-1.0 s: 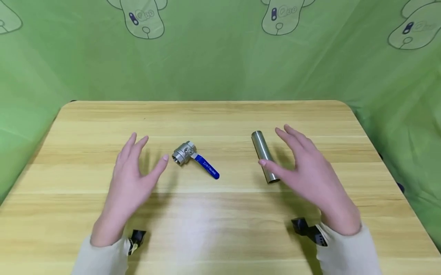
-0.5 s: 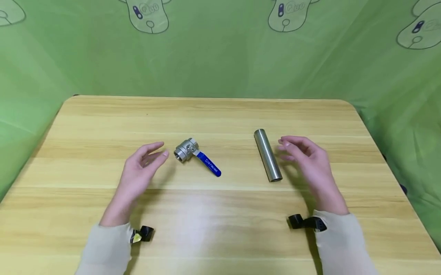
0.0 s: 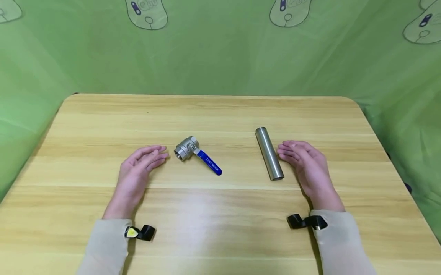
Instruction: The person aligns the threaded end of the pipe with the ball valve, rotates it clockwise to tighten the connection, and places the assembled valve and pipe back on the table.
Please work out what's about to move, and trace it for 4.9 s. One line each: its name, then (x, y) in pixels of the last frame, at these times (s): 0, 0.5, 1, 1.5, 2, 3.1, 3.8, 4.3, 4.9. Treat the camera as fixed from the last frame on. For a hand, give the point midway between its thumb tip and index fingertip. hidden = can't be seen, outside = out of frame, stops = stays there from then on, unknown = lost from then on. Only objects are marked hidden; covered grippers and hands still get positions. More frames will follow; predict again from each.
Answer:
steel ball valve with blue handle: (190, 148) (190, 148) (191, 148) (191, 148) (188, 149) (198, 154) stops
threaded steel pipe: (269, 154) (269, 154) (268, 153) (264, 154) (263, 154) (251, 155) (247, 159) stops
left hand: (171, 148) (189, 152) (198, 151) (199, 148) (196, 149) (205, 155) stops
right hand: (296, 143) (284, 153) (279, 158) (275, 162) (275, 159) (271, 157) (266, 159) (269, 157) (267, 152)

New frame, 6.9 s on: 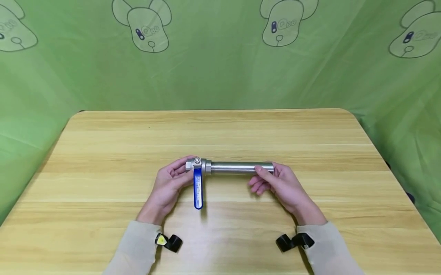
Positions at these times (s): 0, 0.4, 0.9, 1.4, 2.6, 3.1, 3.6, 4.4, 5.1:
right hand: (264, 169) (262, 165) (263, 163) (267, 162) (269, 166) (262, 170) (264, 168) (265, 161) (264, 162)

